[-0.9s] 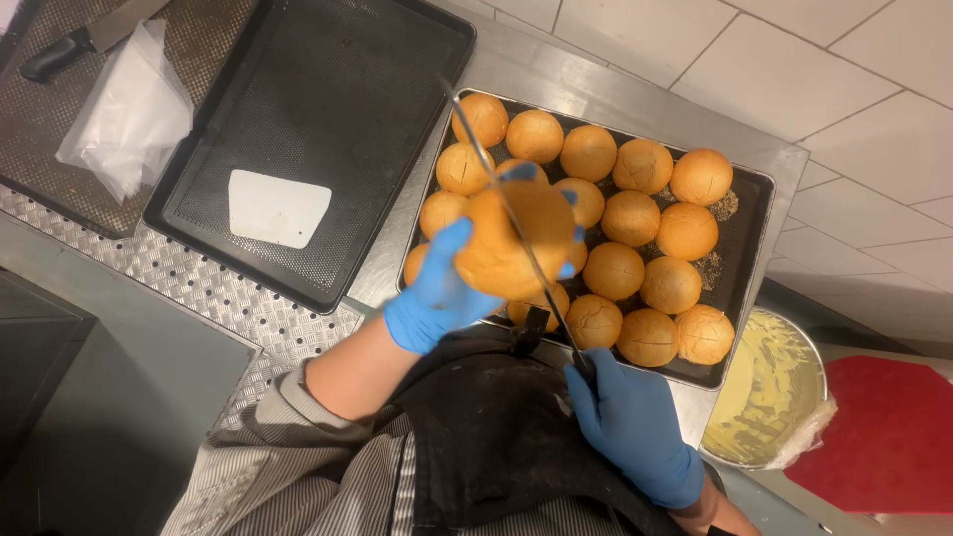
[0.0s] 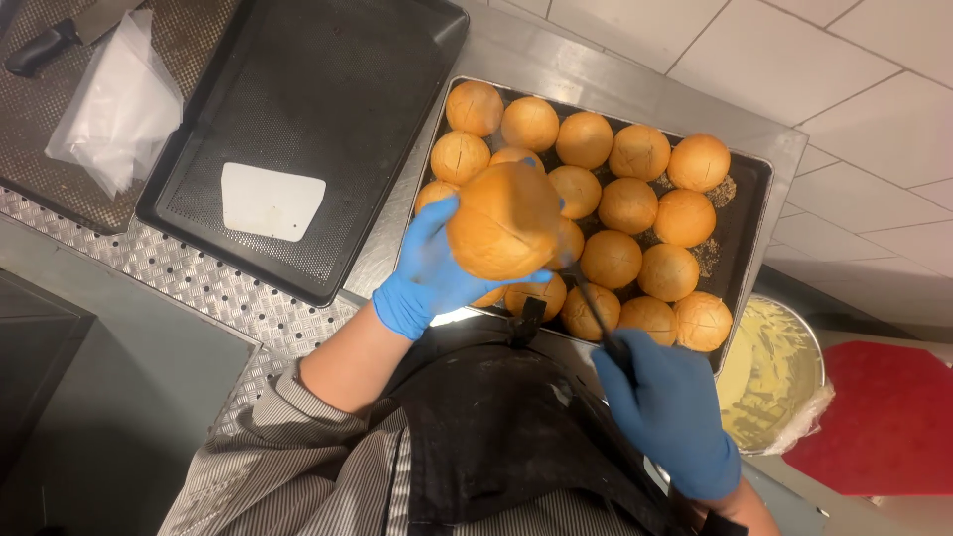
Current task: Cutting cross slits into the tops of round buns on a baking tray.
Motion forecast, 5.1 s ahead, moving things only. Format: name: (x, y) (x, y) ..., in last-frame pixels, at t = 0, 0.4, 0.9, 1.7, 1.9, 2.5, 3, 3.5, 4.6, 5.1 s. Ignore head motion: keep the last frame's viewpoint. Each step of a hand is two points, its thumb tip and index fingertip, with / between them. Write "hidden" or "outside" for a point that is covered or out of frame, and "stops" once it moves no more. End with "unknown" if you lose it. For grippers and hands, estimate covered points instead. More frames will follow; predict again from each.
round golden bun: (505, 222) (534, 221) (532, 221) (557, 224) (552, 221) (734, 292) (740, 278) (732, 273) (747, 262) (729, 280)
long bread knife with black handle: (572, 271) (542, 201) (543, 225) (553, 216) (552, 240) (904, 257) (867, 214) (798, 230) (315, 131) (339, 142)
baking tray of buns: (587, 223) (587, 223) (587, 223) (587, 223) (587, 223) (587, 223) (587, 223) (583, 233) (605, 225) (594, 243)
left hand: (451, 183)/(537, 181) (487, 196)/(548, 170) (488, 197)/(539, 164) (535, 233)/(538, 188) (526, 221)/(538, 191) (640, 290)/(642, 267) (489, 226)/(483, 211) (415, 218)/(396, 208) (394, 229)/(402, 234) (332, 202)/(305, 172)
right hand: (596, 357)/(611, 347) (574, 347)/(586, 346) (571, 363)/(585, 355) (577, 338)/(589, 347) (585, 350)/(600, 352) (757, 299)/(764, 311) (764, 275)/(773, 277) (739, 277)/(744, 281) (619, 287)/(643, 250) (740, 343)/(733, 347)

